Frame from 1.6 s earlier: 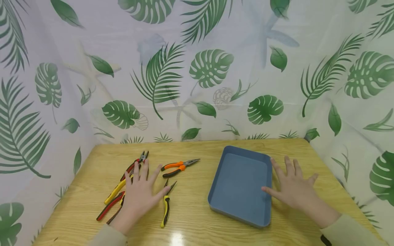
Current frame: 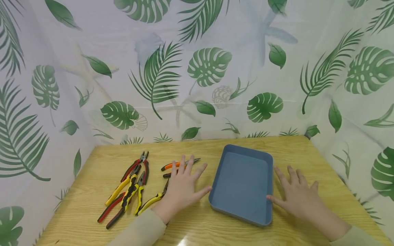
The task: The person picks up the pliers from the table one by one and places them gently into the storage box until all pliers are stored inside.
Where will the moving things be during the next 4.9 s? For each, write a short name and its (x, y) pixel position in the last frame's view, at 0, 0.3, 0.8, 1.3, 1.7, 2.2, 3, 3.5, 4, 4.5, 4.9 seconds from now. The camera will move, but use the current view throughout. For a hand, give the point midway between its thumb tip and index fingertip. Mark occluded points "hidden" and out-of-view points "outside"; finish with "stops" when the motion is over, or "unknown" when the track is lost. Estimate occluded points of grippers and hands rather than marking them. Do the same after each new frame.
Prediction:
blue plastic tray: (243, 184) (243, 184) (243, 184) (244, 184) (244, 184) (244, 182) (243, 179) (242, 176) stops
left hand: (215, 171) (221, 172) (228, 175) (227, 178) unknown
right hand: (270, 176) (269, 178) (267, 180) (267, 182) (266, 181) (266, 178) (265, 174) (264, 170) (262, 167) stops

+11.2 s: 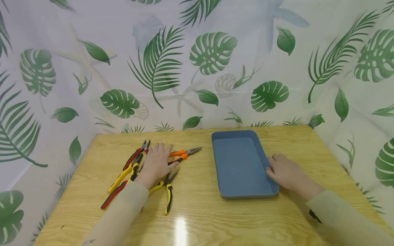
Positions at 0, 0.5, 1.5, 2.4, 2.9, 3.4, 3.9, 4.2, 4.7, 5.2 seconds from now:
orange and black pliers: (183, 154) (183, 154) (184, 157) (180, 157) (177, 158) (176, 159) (173, 155) (172, 151) (176, 146) (181, 142)
left hand: (184, 151) (186, 156) (184, 160) (180, 161) (181, 161) (180, 158) (178, 156) (175, 152) (178, 148) (183, 144)

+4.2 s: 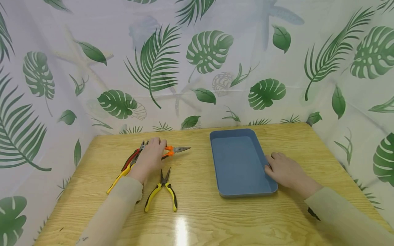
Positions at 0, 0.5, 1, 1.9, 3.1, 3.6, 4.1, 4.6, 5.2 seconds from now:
orange and black pliers: (171, 150) (174, 145) (179, 141) (196, 139) (222, 147) (229, 153) (231, 156) (235, 156) (235, 154)
left hand: (174, 151) (176, 147) (182, 142) (197, 141) (221, 149) (227, 153) (229, 156) (234, 158) (237, 160)

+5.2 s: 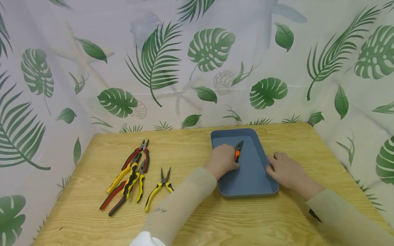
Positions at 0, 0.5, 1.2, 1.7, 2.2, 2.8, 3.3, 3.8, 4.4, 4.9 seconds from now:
left hand: (238, 159) (239, 158) (239, 160) (236, 155) (230, 148) (223, 145) (222, 144) (222, 142) (213, 143) (204, 142)

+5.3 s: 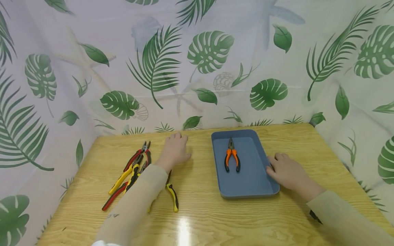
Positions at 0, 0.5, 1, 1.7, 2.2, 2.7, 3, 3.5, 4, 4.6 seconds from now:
left hand: (196, 144) (188, 145) (179, 149) (172, 162) (169, 170) (171, 183) (172, 185) (177, 185) stops

